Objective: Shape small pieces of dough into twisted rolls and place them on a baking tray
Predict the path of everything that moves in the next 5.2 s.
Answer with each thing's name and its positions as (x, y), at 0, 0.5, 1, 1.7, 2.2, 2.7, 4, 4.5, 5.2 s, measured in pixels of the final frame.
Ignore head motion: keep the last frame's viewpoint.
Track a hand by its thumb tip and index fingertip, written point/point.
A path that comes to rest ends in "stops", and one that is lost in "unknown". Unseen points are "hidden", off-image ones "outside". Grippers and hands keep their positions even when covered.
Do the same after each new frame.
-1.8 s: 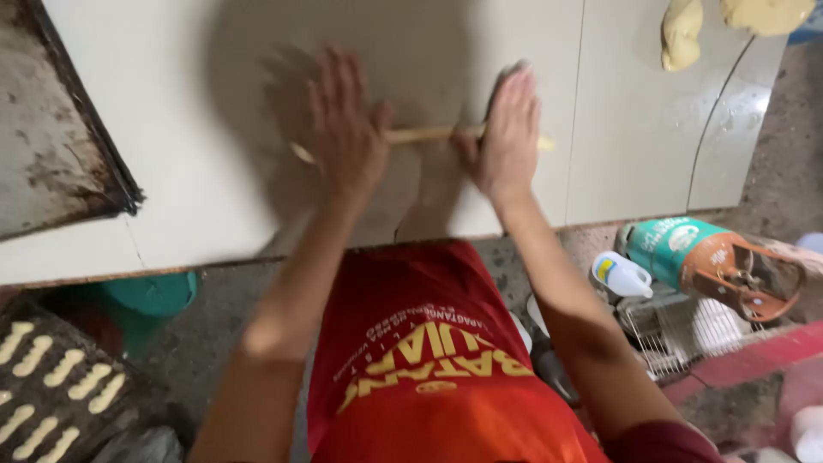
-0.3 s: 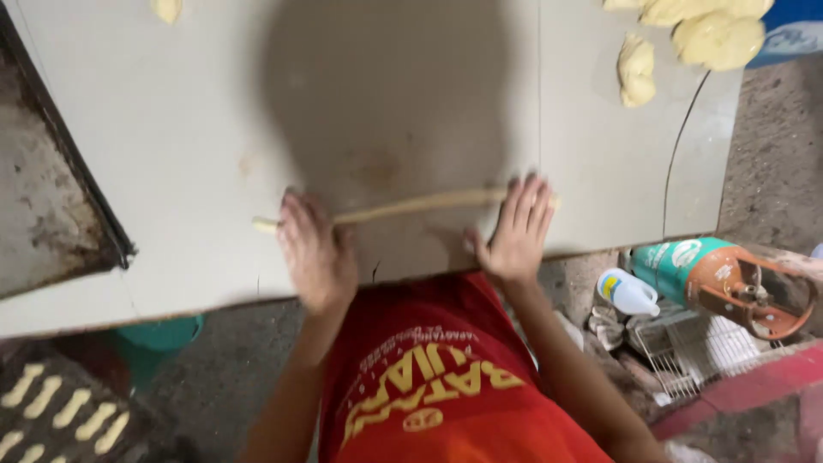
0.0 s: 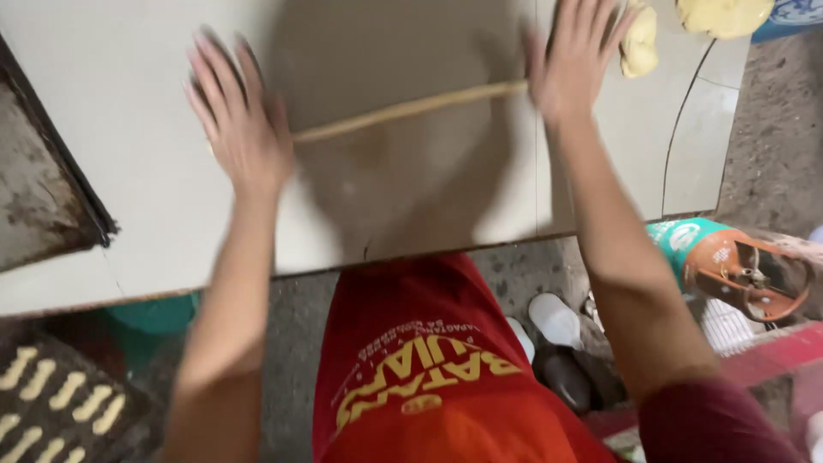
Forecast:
pale yellow dough piece: (392, 113) (392, 181) (402, 196) (403, 196) (409, 202) (425, 212) (437, 192) (406, 180) (398, 121)
left hand: (278, 96)/(241, 45) (435, 176)/(433, 137) (381, 214)/(352, 176) (408, 156)/(389, 117) (361, 201)/(314, 168) (298, 194)/(250, 170) (448, 227)/(442, 199) (359, 174)/(346, 176) (327, 60)/(327, 46)
right hand: (523, 30)/outside (425, 172)/(459, 121) (450, 236)/(492, 184) (464, 167)/(494, 116) (452, 229)/(492, 168) (513, 205)/(560, 160) (585, 132)/(591, 116) (504, 149)/(507, 141) (414, 135)/(426, 77)

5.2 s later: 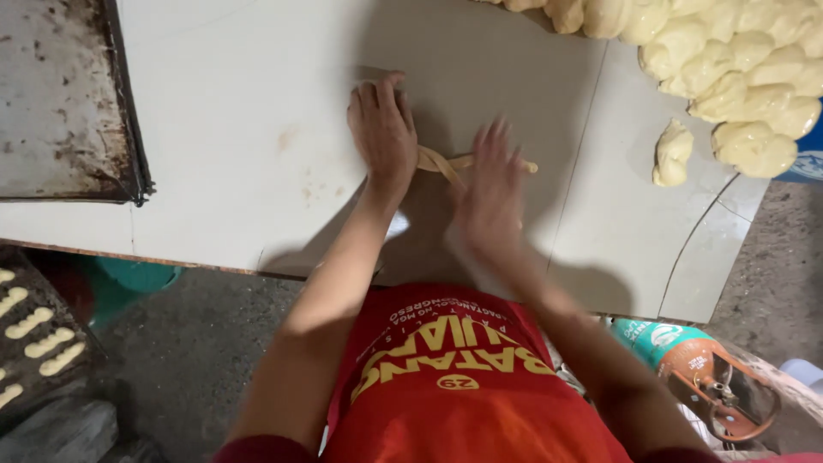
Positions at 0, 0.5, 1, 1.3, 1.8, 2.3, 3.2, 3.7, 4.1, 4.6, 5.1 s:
pale yellow dough piece: (444, 163) (470, 139) (482, 104) (494, 100) (480, 95) (485, 100) outside hidden hidden hidden hidden
pale yellow dough piece: (673, 153) (673, 153) (673, 153) (673, 153) (673, 153) (673, 153) (673, 153) (673, 153) (638, 156) (529, 132) (504, 141)
left hand: (396, 92)/(400, 80) (461, 99)/(449, 86) (543, 112)/(538, 92) (541, 117)/(538, 110) (529, 86)/(547, 73) (444, 102)/(440, 77) outside (16, 151)/(27, 165) (242, 158)/(258, 155) (394, 287)/(405, 252) (526, 85)/(509, 37)
right hand: (455, 180)/(481, 133) (443, 195)/(483, 148) (534, 156)/(562, 134) (574, 115)/(579, 114) (529, 123)/(522, 118) (538, 105)/(549, 94) outside (585, 129)/(615, 137) (626, 186)/(640, 178) (481, 107)/(538, 79) (501, 134)/(532, 86)

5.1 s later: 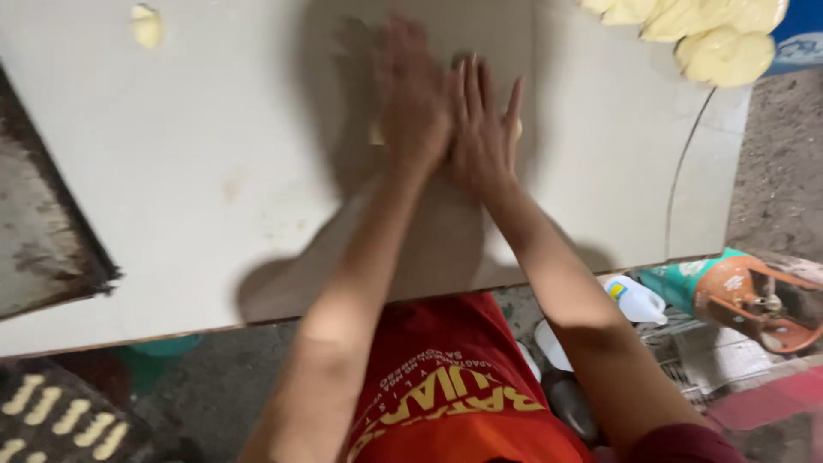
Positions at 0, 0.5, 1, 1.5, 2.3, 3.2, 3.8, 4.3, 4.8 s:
pale yellow dough piece: (446, 131) (431, 115) (442, 178) (425, 183) (405, 224) (372, 186) (385, 173) (373, 221) (370, 188)
left hand: (448, 68)/(414, 23) (348, 91)/(309, 53) (430, 113)/(420, 81) (344, 148)/(320, 110) (333, 246)/(301, 210) (335, 209)/(311, 167) (251, 180)/(221, 142) (344, 217)/(318, 175) (233, 168)/(193, 133)
right hand: (441, 124)/(457, 66) (467, 118)/(497, 46) (452, 82)/(494, 31) (505, 102)/(542, 57) (446, 251)/(508, 211) (359, 186)/(373, 144) (504, 133)/(547, 82) (448, 202)/(497, 169) (510, 145)/(561, 100)

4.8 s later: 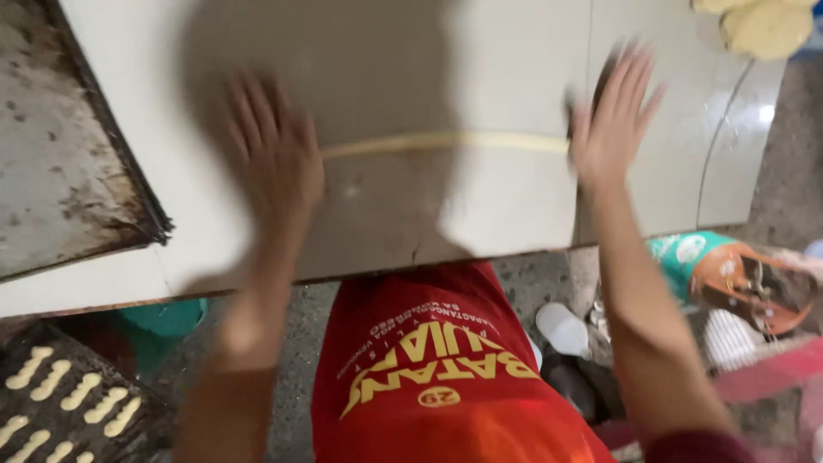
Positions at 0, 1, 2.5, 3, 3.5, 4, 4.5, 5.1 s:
pale yellow dough piece: (437, 140) (435, 167) (444, 181) (439, 116) (458, 89) (478, 60) (487, 59) (497, 59)
left hand: (304, 113)/(267, 73) (364, 191)/(320, 148) (406, 160)/(386, 158) (382, 29)/(383, 18) (446, 54)/(431, 43) (530, 67)/(519, 54) (530, 49)/(532, 41) (431, 106)/(424, 45)
right hand: (576, 102)/(627, 60) (570, 162)/(616, 112) (438, 211)/(448, 162) (462, 111)/(479, 54) (460, 145)/(485, 89) (528, 102)/(554, 67) (530, 63)/(537, 56) (564, 66)/(548, 68)

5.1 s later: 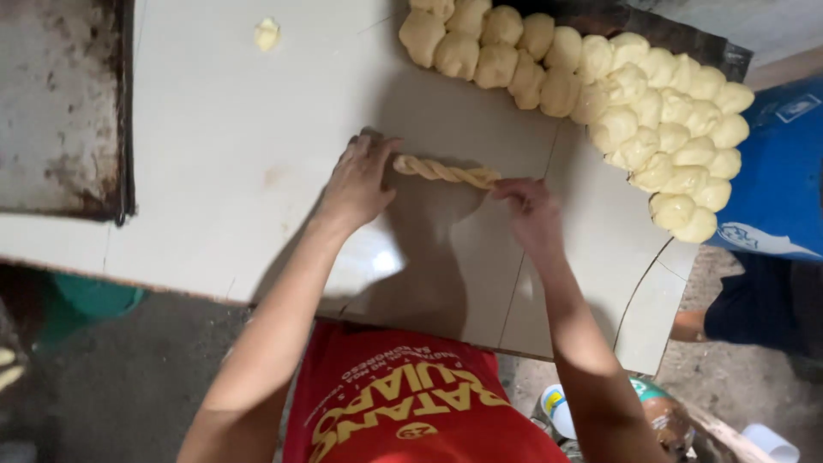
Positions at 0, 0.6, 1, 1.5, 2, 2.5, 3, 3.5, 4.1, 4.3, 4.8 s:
pale yellow dough piece: (447, 172) (428, 169) (418, 167) outside outside outside hidden hidden hidden hidden hidden
pale yellow dough piece: (671, 211) (671, 211) (671, 211) (671, 211) (671, 211) (671, 211) (671, 211) (670, 218) (433, 291) (464, 240) (467, 269)
left hand: (393, 190)/(400, 143) (409, 173)/(410, 148) (403, 157)/(398, 151) outside outside outside (246, 207)/(256, 174) (332, 285)/(335, 249) (273, 306)/(280, 286) (243, 316)/(246, 297) (474, 284)/(477, 243)
right hand: (512, 194)/(498, 191) (484, 179)/(497, 167) (472, 171)/(494, 177) (54, 59)/(62, 57) outside (448, 321)/(444, 319) (590, 289)/(615, 285) (661, 209)/(672, 221) (407, 308)/(447, 288) (421, 214)/(479, 191) (415, 290)/(436, 269)

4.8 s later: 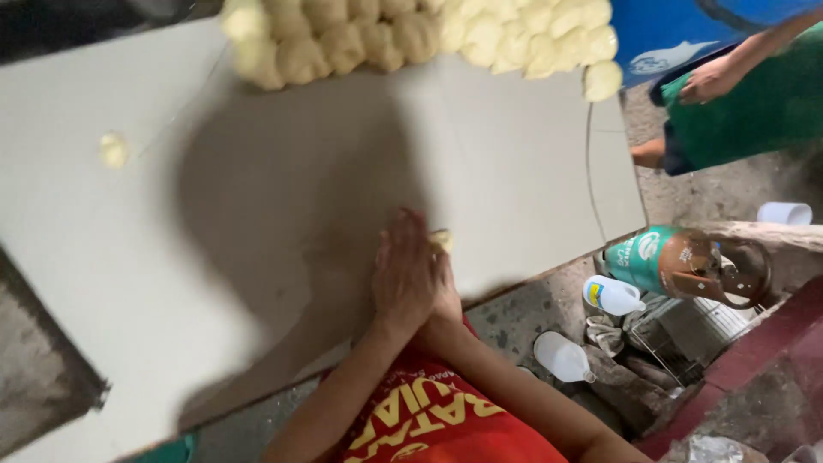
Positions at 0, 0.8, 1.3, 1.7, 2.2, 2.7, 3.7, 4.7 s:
pale yellow dough piece: (431, 242) (378, 171) (396, 226) (375, 242) (369, 275) (362, 219) (366, 247) (356, 255)
left hand: (441, 253)/(421, 217) (343, 160)/(330, 128) (409, 144)/(395, 112) (320, 209)/(296, 176) (328, 308)/(329, 286) (324, 220)/(296, 187) (375, 285)/(370, 250) (353, 213)/(325, 187)
right hand: (400, 288)/(408, 258) (382, 166)/(403, 105) (456, 119)/(464, 89) (405, 201)/(422, 151) (425, 309)/(436, 266) (403, 189)/(433, 145) (381, 298)/(375, 248) (351, 226)/(360, 184)

